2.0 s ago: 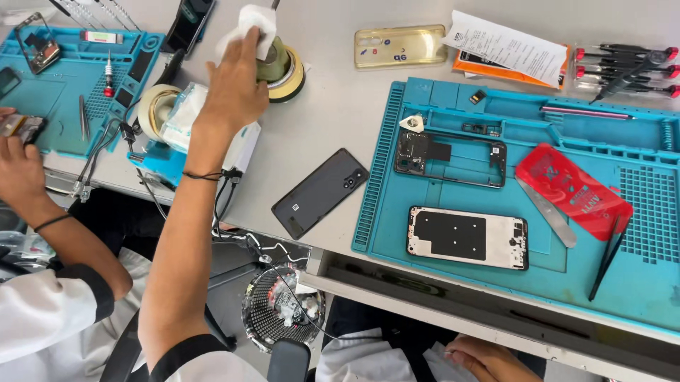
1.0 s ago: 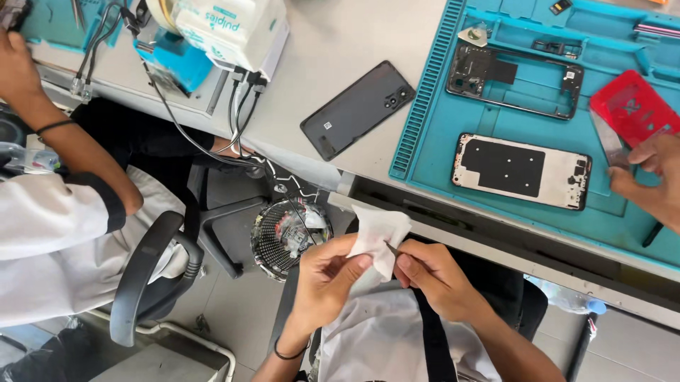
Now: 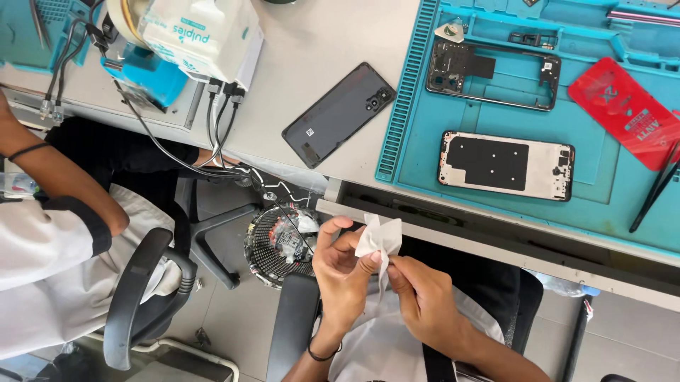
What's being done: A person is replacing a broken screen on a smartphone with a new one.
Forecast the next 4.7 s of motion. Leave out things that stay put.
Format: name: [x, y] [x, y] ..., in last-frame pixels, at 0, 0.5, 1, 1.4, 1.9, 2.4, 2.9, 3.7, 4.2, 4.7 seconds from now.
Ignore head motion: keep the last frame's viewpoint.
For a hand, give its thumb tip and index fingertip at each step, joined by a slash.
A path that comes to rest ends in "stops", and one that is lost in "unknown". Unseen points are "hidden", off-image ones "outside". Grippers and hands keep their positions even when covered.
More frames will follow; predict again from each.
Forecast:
white paper tissue: [379, 241] [388, 245] [371, 234] [400, 263] [398, 249] [399, 244] [338, 243] [341, 256] [414, 278] [278, 63]
thin silver metal scraping tool: hidden hidden [409, 257] hidden hidden hidden [403, 267] [446, 289] [518, 278] [613, 264]
left hand: [384, 252]/[356, 226] [391, 256]/[371, 237] [358, 247]/[343, 231] [406, 258]/[408, 249] [366, 233]/[363, 225] [392, 256]/[396, 241] [341, 239]/[340, 232] [333, 257]/[342, 248] [414, 282]/[413, 280] [293, 60]/[259, 37]
right hand: [395, 272]/[386, 273] [400, 272]/[394, 282] [421, 273]/[404, 276] [413, 268]/[409, 282] [405, 269]/[396, 264] [419, 272]/[405, 289] [415, 285]/[397, 291] [447, 299]/[458, 323] [422, 299]/[425, 328] [618, 302]/[610, 273]

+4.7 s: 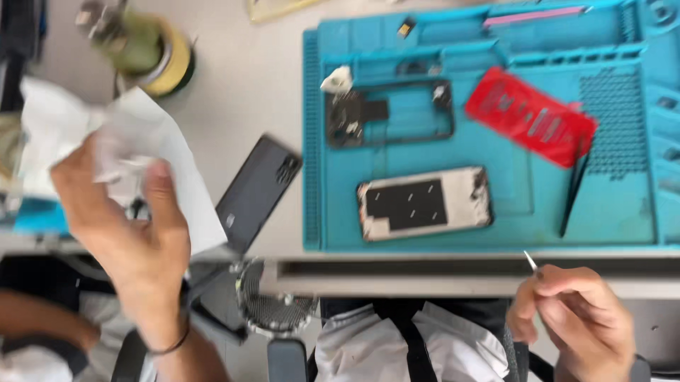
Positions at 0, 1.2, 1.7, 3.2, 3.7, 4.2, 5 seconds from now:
white paper tissue: [154, 164] [233, 160] stops
thin silver metal scraping tool: [538, 272] [599, 198] [559, 186] [544, 170] [536, 193] [540, 190] [531, 163]
phone chassis with silver plate and black pad: [424, 204] [424, 204] [424, 204] [429, 185] [428, 187] [429, 191] [449, 184]
left hand: [149, 173]/[111, 158] [309, 283]/[316, 281] [420, 266]/[415, 253] [425, 218]/[436, 200] [425, 218]/[435, 204] [398, 226]/[386, 163] [404, 199]/[388, 122]
right hand: [548, 312]/[539, 279] [583, 199]/[556, 179] [528, 182]/[522, 160] [523, 168]/[501, 166] [517, 186]/[505, 182] [524, 194]/[508, 180] [494, 219]/[489, 159]

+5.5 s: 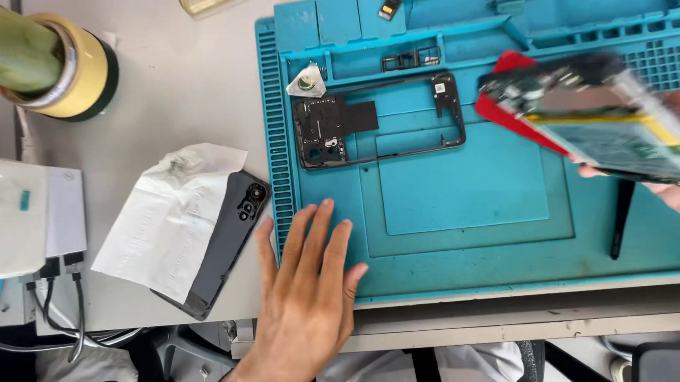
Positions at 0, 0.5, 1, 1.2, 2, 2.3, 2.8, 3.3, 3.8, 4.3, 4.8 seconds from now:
thin silver metal scraping tool: [582, 241] [575, 267] [568, 291] [584, 268] [600, 281] [547, 299] [535, 299] [531, 297] [519, 292] [514, 293] [497, 282]
phone chassis with silver plate and black pad: [518, 188] [565, 145] [442, 271] [419, 254] [391, 255] [387, 254] stops
left hand: [364, 266]/[347, 230] [435, 321]/[431, 313] [473, 283]/[469, 271] [457, 271]/[447, 261] [428, 275]/[419, 268] [428, 274]/[421, 261] [420, 273]/[418, 261] [397, 273]/[402, 274] [403, 277]/[401, 271] [407, 278]/[397, 276] [404, 278]/[396, 277]

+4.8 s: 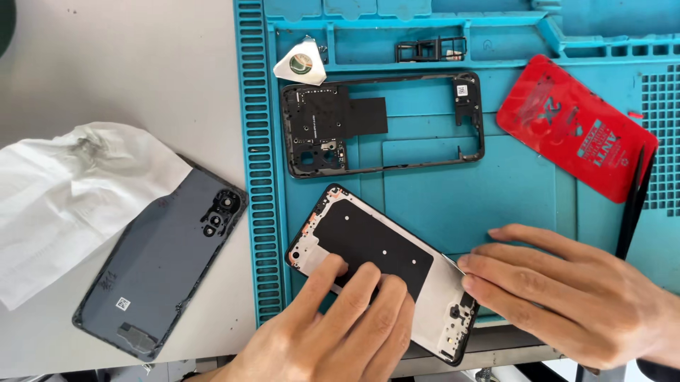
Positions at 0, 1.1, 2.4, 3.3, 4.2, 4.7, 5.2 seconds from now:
thin silver metal scraping tool: [508, 312] [502, 303] [459, 274] [455, 263] [601, 352] [599, 375] outside
phone chassis with silver plate and black pad: [382, 274] [381, 278] [381, 278] [384, 280] [390, 277] [388, 278] [379, 305]
left hand: [409, 310]/[397, 307] [413, 317]/[399, 307] [404, 320]/[400, 309] [417, 328]/[403, 308] [410, 309]/[404, 308] [402, 315]/[403, 306] [429, 312]/[430, 313]
right hand: [503, 313]/[469, 283] [473, 300]/[448, 269] [430, 271]/[414, 246] [425, 257]/[403, 236] [540, 335]/[515, 310] [531, 355]/[509, 349] outside/[464, 362]

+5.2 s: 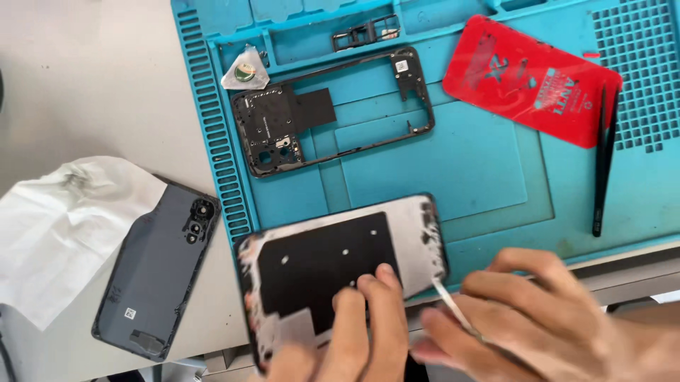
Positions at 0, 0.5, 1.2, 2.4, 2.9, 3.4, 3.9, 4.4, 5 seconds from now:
thin silver metal scraping tool: [489, 340] [448, 325] [513, 301] [499, 295] [497, 298] [493, 294] [491, 236] [487, 228] [489, 229]
phone chassis with silver plate and black pad: [342, 276] [350, 298] [368, 318] [376, 317] [386, 318] [391, 316] [344, 269] [344, 263] [349, 260]
left hand: [390, 276]/[391, 277] [286, 379]/[278, 319] [323, 351]/[306, 326] [338, 357]/[336, 314] [353, 340]/[352, 306] [344, 313]/[359, 302] [407, 314]/[288, 262] [400, 319]/[286, 258] [402, 319]/[297, 255]
right hand: [424, 351]/[432, 319] [423, 303]/[424, 309] [496, 302]/[484, 273] [460, 283]/[441, 262] [463, 286]/[442, 268] [459, 282]/[442, 267] [464, 231]/[445, 208] [451, 216]/[436, 197] [458, 225]/[442, 200]

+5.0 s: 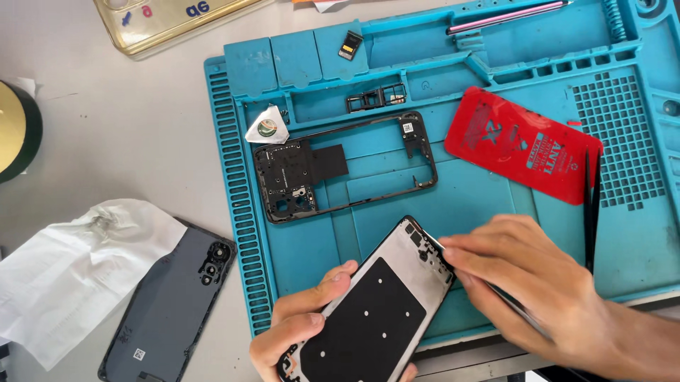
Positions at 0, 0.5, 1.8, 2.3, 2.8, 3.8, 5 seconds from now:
thin silver metal scraping tool: [494, 288] [493, 284] [561, 342] [578, 356] [556, 326] [548, 334] [408, 296]
phone chassis with silver plate and black pad: [367, 316] [368, 316] [369, 324] [413, 316] [390, 330] [386, 328] [380, 329]
left hand: [416, 375]/[321, 312] [415, 373]/[325, 318] [415, 370]/[385, 367] [472, 364]/[518, 360] [436, 343]/[431, 335] [430, 342]/[428, 338] [414, 356]/[411, 335]
right hand: [465, 281]/[451, 259] [464, 276]/[447, 255] [517, 324]/[498, 306] [547, 352]/[524, 321] [530, 343]/[503, 308] [524, 346]/[500, 316] [377, 303]/[347, 283]

